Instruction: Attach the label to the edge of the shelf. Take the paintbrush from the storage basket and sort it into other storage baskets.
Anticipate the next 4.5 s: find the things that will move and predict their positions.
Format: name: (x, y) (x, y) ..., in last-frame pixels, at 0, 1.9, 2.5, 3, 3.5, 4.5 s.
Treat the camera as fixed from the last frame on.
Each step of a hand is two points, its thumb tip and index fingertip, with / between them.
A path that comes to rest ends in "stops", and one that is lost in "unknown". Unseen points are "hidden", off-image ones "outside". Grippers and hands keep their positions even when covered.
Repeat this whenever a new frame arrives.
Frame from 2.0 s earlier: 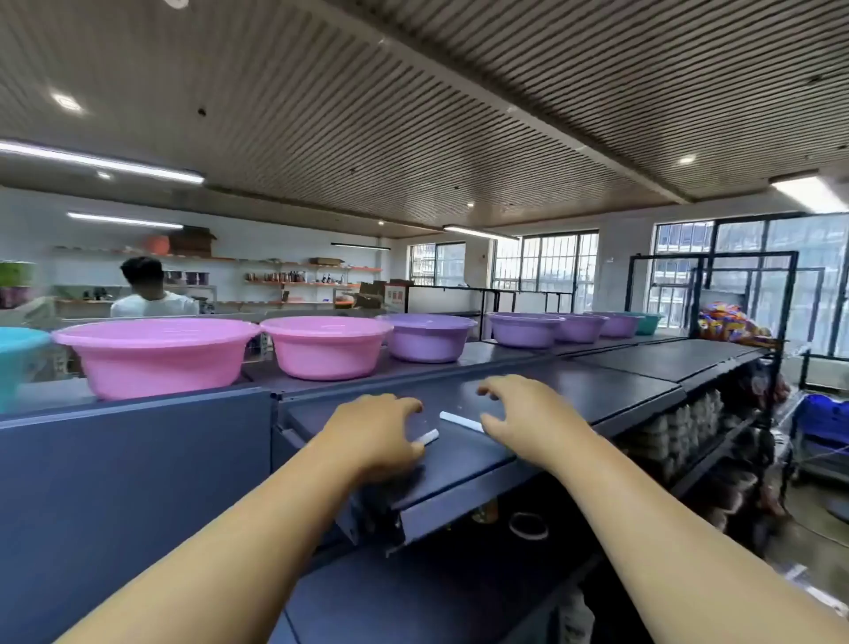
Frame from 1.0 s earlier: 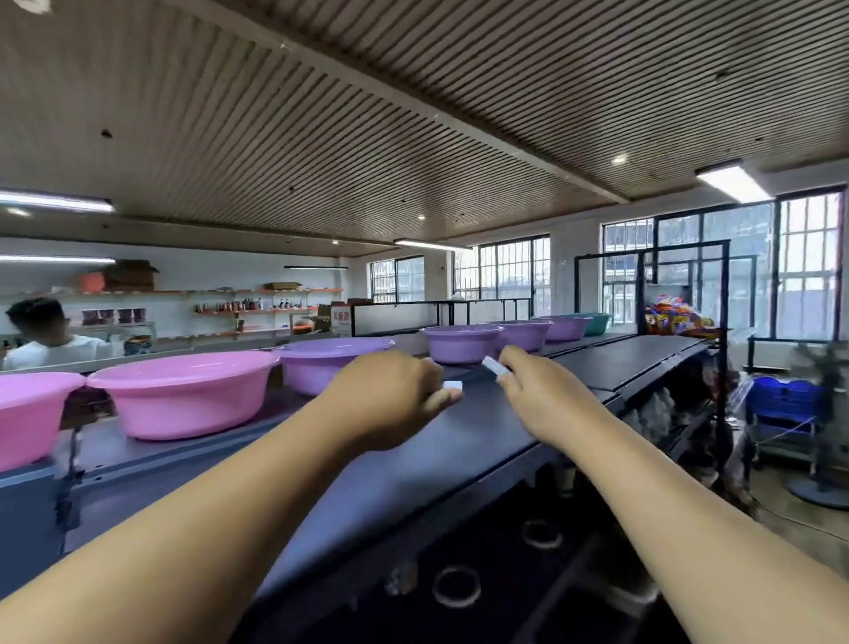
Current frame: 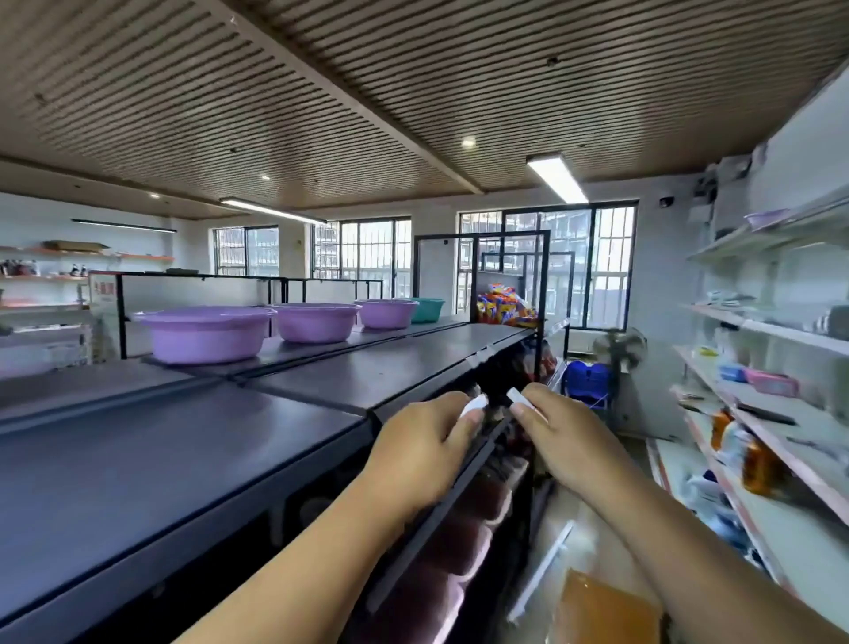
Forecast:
white marker: (471, 408) (489, 372) (489, 375) (503, 390) (516, 403) (502, 464)
white marker: (525, 404) (501, 355) (495, 366) (506, 382) (516, 396) (507, 456)
left hand: (479, 407)/(464, 431) (491, 373)/(496, 377) (492, 375)/(496, 374) unknown
right hand: (512, 406)/(523, 415) (498, 357)/(508, 365) (492, 367)/(500, 375) unknown

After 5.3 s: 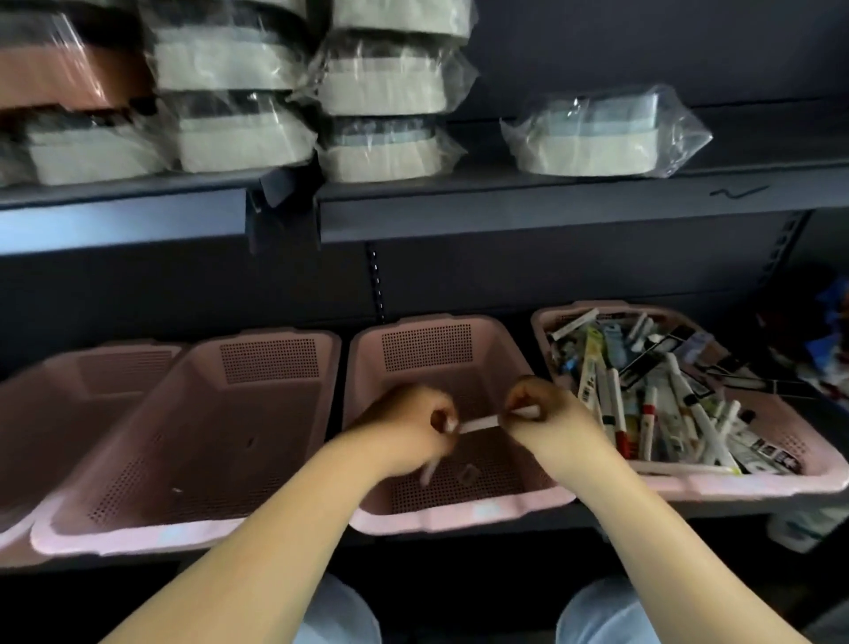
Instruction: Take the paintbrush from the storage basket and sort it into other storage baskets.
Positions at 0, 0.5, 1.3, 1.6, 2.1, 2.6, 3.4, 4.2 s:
white marker: (494, 421) (468, 427) hidden hidden hidden hidden hidden hidden
white marker with red cap: (618, 414) (618, 414) (618, 414) (618, 414) (618, 414) (618, 414) hidden (495, 402)
white marker with black band: (685, 389) (685, 389) (685, 389) (685, 389) (685, 389) (685, 389) (687, 387) (565, 359)
left hand: (446, 438)/(448, 441) (427, 485)/(433, 491) (418, 525)/(415, 510) (434, 470)/(447, 471) (418, 483)/(422, 489) (479, 462)/(478, 456) (631, 419)/(641, 413) (490, 414)/(483, 410)
right hand: (503, 420)/(508, 422) (489, 425)/(490, 426) (445, 482)/(429, 487) (459, 477)/(449, 476) (463, 475)/(450, 470) (508, 411)/(507, 412) (716, 420)/(706, 417) (562, 373)/(561, 372)

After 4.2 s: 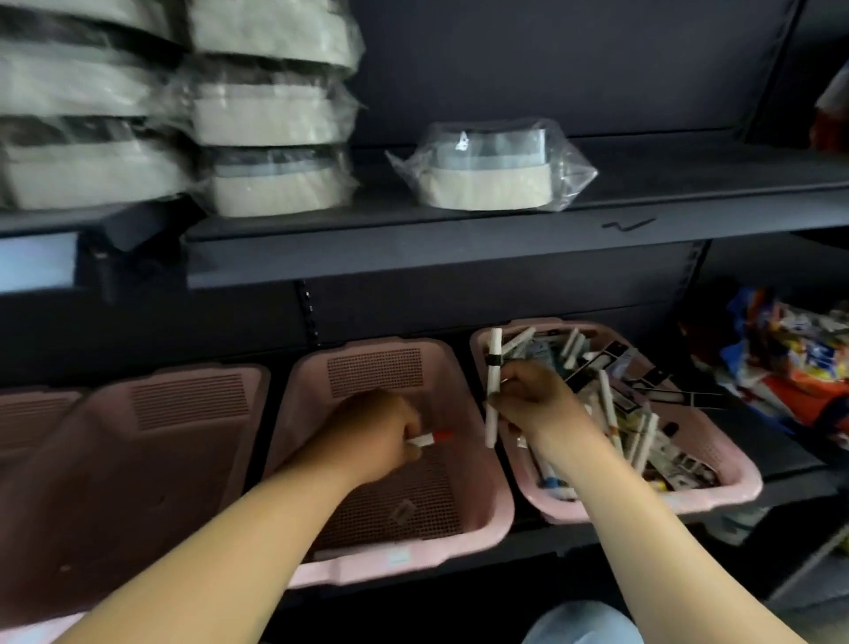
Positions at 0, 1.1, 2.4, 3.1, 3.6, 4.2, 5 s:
white marker with red cap: (422, 440) (353, 541) stops
white marker with black band: (494, 386) (402, 415) hidden (367, 522) stops
white marker with red band: (579, 442) (579, 442) (579, 442) (574, 413) (570, 390) (369, 492) (358, 509)
white marker with thin band: hidden (592, 403) (607, 397) (605, 388) (615, 374) (433, 403) (365, 502)
left hand: (423, 447)/(416, 444) (387, 441)/(370, 446) (569, 455)/(567, 464) (609, 457)/(597, 430) (557, 410)/(564, 397) (349, 485)/(370, 481) (351, 482)/(365, 481)
right hand: (492, 401)/(491, 400) (399, 428)/(392, 425) (614, 417)/(612, 423) (614, 419)/(608, 390) (613, 407)/(604, 386) (461, 413)/(458, 413) (401, 443)/(388, 440)

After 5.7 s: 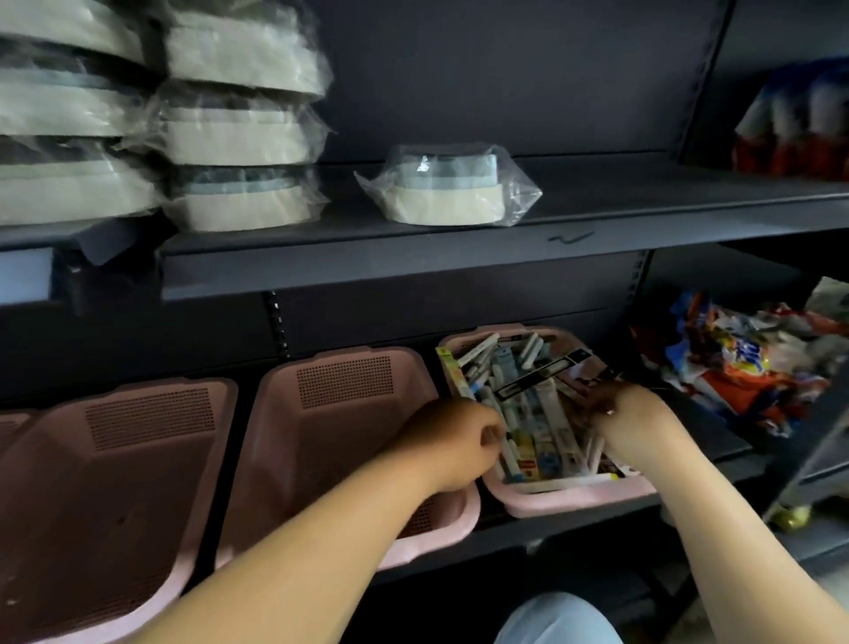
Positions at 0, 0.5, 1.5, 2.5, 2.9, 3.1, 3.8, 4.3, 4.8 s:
white marker with green band: hidden hidden (506, 412) (371, 412) (344, 444) (326, 469) (339, 504) stops
white marker with blue end: hidden hidden hidden (405, 417) (410, 420) (409, 422) (373, 427) (346, 494) (347, 493)
white marker with thin dark band: hidden hidden hidden (429, 385) (435, 389) (433, 389) (399, 398) (402, 409) (368, 416)
white marker with thin red band: hidden hidden hidden (440, 390) (446, 394) (444, 394) (410, 396) (419, 403) (416, 392)
left hand: (495, 438)/(503, 439) (531, 447)/(534, 436) (525, 415)/(524, 415) (361, 425)/(374, 404) (339, 425)/(343, 428) (352, 448)/(346, 450) (385, 432)/(387, 440) (341, 476)/(359, 474) (363, 430)/(367, 434)
right hand: (591, 414)/(581, 420) (591, 428)/(583, 418) (590, 413)/(592, 426) (414, 386)/(419, 399) (417, 389)/(424, 401) (415, 390)/(421, 403) (387, 403)/(381, 413) (396, 400)/(387, 406) (396, 393)/(385, 403)

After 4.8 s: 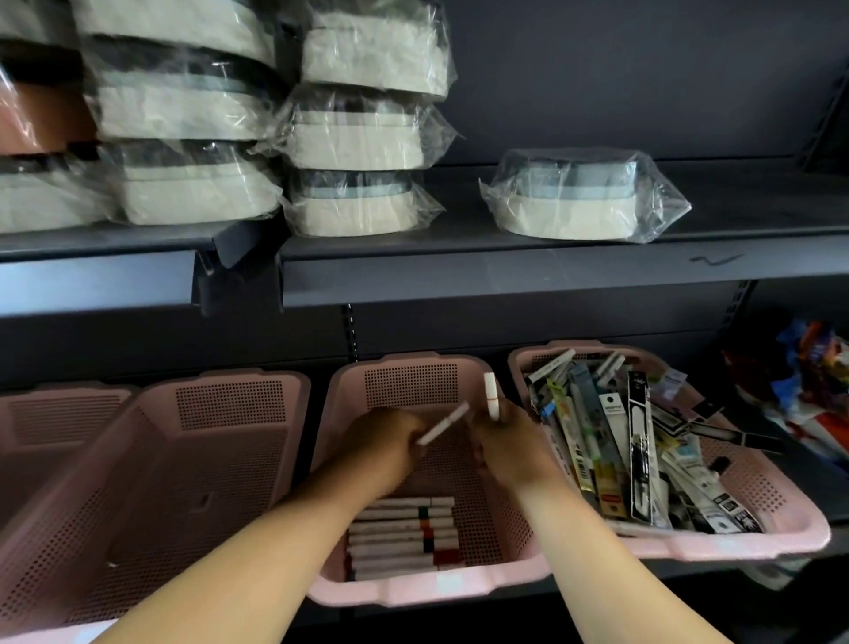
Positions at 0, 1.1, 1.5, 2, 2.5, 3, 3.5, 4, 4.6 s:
white marker with thin dark band: (439, 428) (409, 498) stops
white marker with thin red band: (494, 409) (428, 484) (425, 491) (416, 489) hidden hidden hidden hidden hidden
white marker with yellow end: (637, 530) hidden hidden hidden hidden hidden (639, 529) (660, 511) (657, 450)
left hand: (433, 441)/(436, 445) (416, 477)/(435, 483) (414, 486)/(425, 480) (421, 512)/(428, 475) (495, 468)/(497, 447) (621, 487)/(614, 490) (628, 524)/(621, 520) (641, 500)/(635, 512) (619, 444)/(631, 448)
right hand: (472, 408)/(461, 417) (497, 416)/(491, 420) (500, 419)/(489, 422) (501, 422)/(486, 426) (543, 417)/(524, 417) (707, 472)/(699, 474) (665, 507)/(667, 506) (679, 489)/(674, 492) (697, 441)/(685, 447)

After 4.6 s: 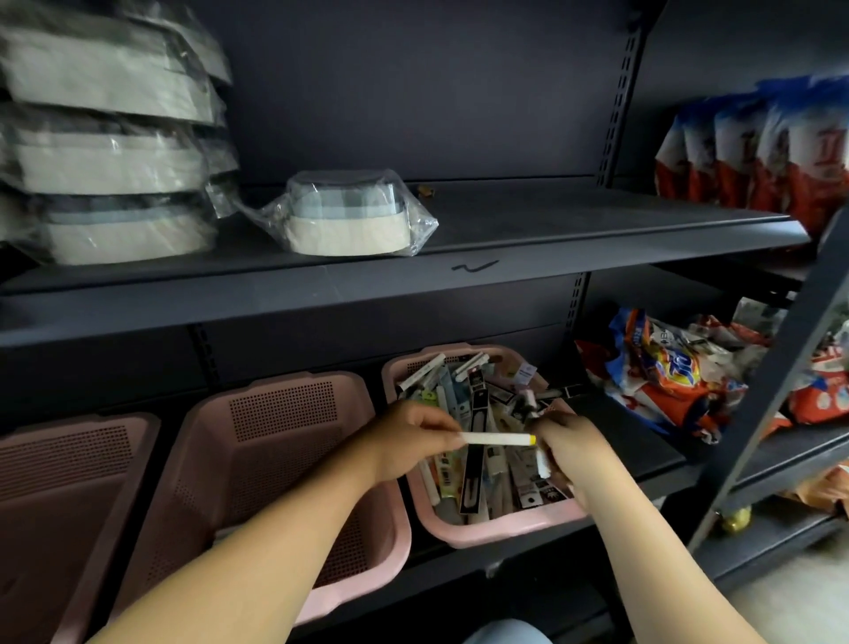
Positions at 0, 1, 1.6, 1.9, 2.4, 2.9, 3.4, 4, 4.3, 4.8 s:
white marker with yellow end: (491, 438) (282, 465) (267, 513) (267, 513) (267, 513) hidden hidden hidden hidden hidden
white marker with brown band: (537, 436) (301, 445) (293, 431) (276, 449) (271, 500) (261, 504) stops
slim yellow-green pen packet: hidden hidden hidden hidden hidden hidden (438, 396) (438, 396) (453, 410) (438, 434)
slim black pen packets: (475, 445) (475, 445) (475, 445) (475, 445) (475, 445) (475, 445) (475, 445) (485, 434) (491, 424) (480, 400)
left hand: (461, 439)/(469, 441) (282, 468)/(290, 467) (309, 450)/(317, 441) (283, 455)/(285, 459) (259, 493)/(288, 487) (427, 443)/(436, 436) (450, 454)/(461, 427) (455, 443)/(471, 405) (455, 449)/(471, 419) (451, 421)/(462, 403)
right hand: (531, 424)/(524, 431) (325, 438)/(331, 457) (313, 432)/(308, 436) (346, 422)/(341, 425) (408, 410)/(398, 420) (502, 409)/(504, 424) (476, 438)/(482, 443) (487, 438)/(491, 430) (499, 434)/(500, 431) (486, 418)/(479, 416)

